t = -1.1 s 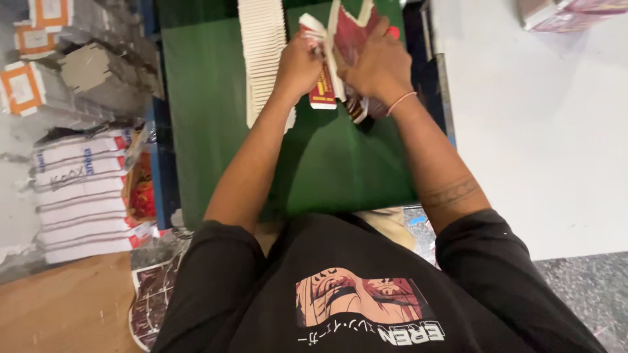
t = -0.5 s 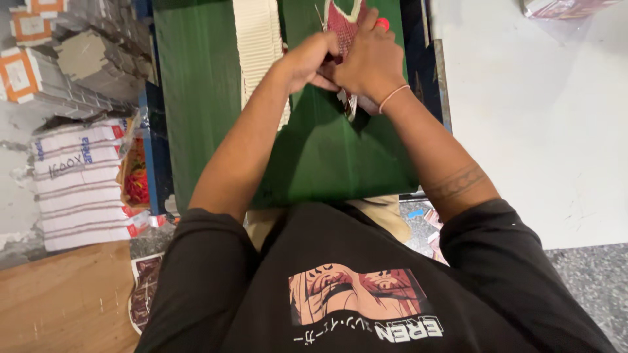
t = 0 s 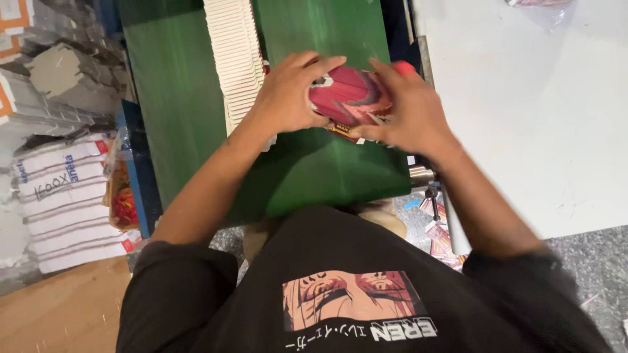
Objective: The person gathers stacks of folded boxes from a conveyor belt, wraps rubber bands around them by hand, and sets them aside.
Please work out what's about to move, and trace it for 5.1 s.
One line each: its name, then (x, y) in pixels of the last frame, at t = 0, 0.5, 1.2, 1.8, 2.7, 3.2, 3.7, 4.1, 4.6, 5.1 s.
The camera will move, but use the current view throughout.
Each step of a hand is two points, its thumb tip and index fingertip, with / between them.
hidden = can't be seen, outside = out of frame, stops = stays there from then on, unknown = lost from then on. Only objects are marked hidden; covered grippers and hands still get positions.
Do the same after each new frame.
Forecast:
stack of folded maroon boxes: (348, 98) (340, 96) (366, 198) (347, 166) (345, 117) (508, 106) (495, 108) (478, 112) hidden hidden
stack of folded maroon boxes: (238, 69) (238, 69) (238, 69) (238, 69) (238, 69) (238, 69) (238, 69) (245, 143) (241, 115) (238, 178)
thin red rubber band: hidden hidden hidden (266, 143) (341, 107) hidden hidden hidden hidden hidden
left hand: (328, 126)/(343, 58) (344, 125)/(346, 64) (327, 181)/(336, 181) (194, 154)/(231, 128) (331, 168)/(320, 168) (268, 181)/(262, 172) (258, 198)/(231, 176) (261, 177)/(248, 160) (244, 116)/(247, 110) (263, 191)/(233, 145)
right hand: (353, 138)/(371, 69) (348, 127)/(361, 59) (355, 198)/(338, 152) (365, 205)/(343, 137) (355, 116)/(341, 108) (519, 88)/(516, 80) unknown

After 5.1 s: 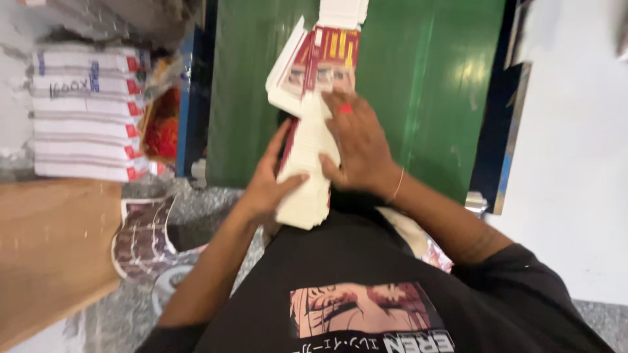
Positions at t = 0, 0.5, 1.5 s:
stack of folded maroon boxes: (309, 162) (437, 23) (466, 38)
left hand: (310, 174)/(292, 114) (394, 46)/outside unknown
right hand: (321, 154)/(328, 117) (453, 8)/outside (405, 58)/(454, 11)

